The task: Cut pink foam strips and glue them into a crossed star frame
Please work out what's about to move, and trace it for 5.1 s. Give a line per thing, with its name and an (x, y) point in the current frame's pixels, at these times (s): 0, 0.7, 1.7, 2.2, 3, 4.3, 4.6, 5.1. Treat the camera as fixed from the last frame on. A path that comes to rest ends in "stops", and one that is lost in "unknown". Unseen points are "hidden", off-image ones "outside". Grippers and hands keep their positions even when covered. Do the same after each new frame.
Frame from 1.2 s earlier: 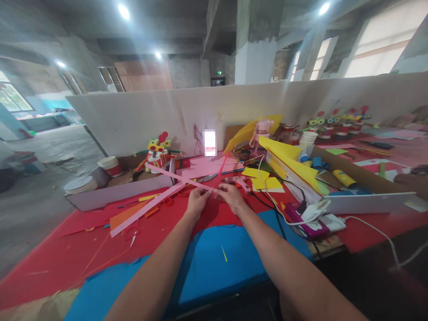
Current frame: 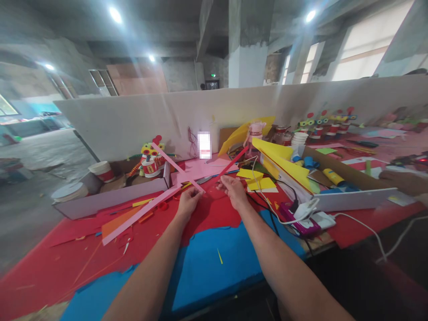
pink foam strip: (178, 168) (185, 171) (184, 171) (184, 168) (194, 166) (206, 165) (208, 167) (216, 163)
red foam strip: (232, 164) (243, 166) (241, 168) (240, 170) (236, 179) (167, 207) (171, 202) (168, 193)

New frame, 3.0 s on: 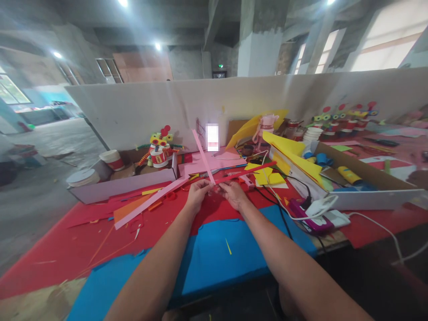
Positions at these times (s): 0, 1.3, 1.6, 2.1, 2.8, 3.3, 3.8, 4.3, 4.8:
pink foam strip: (203, 157) (215, 156) (218, 158) (225, 154) (231, 153) (230, 152) (231, 149) (245, 163) (243, 164)
red foam strip: (246, 172) (176, 196) (180, 191) (177, 182) (185, 171) (183, 173) (181, 175) (199, 152) (190, 160)

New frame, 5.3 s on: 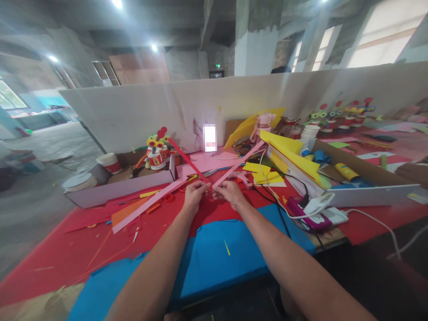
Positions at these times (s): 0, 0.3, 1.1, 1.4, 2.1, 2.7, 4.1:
pink foam strip: (238, 164) (239, 166) (244, 170) (246, 170) (246, 169) (244, 168) (250, 178)
red foam strip: (189, 161) (196, 161) (201, 155) (200, 152) (202, 155) (198, 158) (202, 155)

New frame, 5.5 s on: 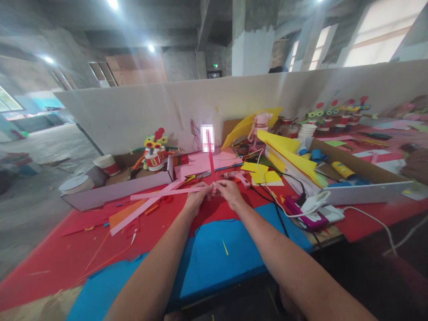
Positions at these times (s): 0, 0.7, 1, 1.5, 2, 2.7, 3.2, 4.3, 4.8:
pink foam strip: (172, 193) (172, 188) (175, 181) (178, 169) (189, 161) (196, 158) (193, 158) (197, 157) (212, 161)
red foam strip: (211, 157) (215, 162) (219, 158) (231, 158) (234, 165) (243, 166) (240, 165) (178, 209) (173, 185)

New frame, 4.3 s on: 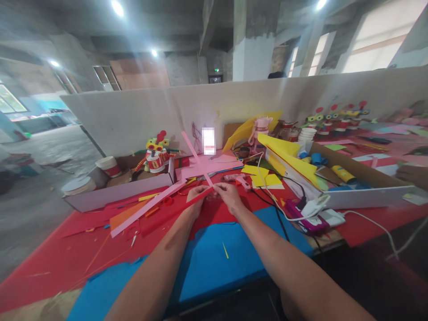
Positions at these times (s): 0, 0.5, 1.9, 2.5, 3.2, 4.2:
pink foam strip: (198, 160) (213, 163) (236, 164) (240, 171) (243, 170) (180, 201)
red foam strip: (179, 211) (174, 187) (188, 165) (195, 158) (197, 160) (198, 161)

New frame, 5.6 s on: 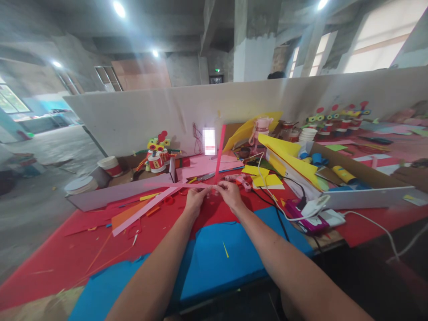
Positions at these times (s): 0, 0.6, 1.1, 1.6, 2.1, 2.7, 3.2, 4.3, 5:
pink foam strip: (184, 185) (190, 169) (196, 164) (196, 165) (198, 164) (212, 168) (214, 160) (214, 160) (218, 164)
red foam strip: (220, 154) (236, 162) (243, 168) (242, 170) (189, 219) (179, 193) (178, 190) stops

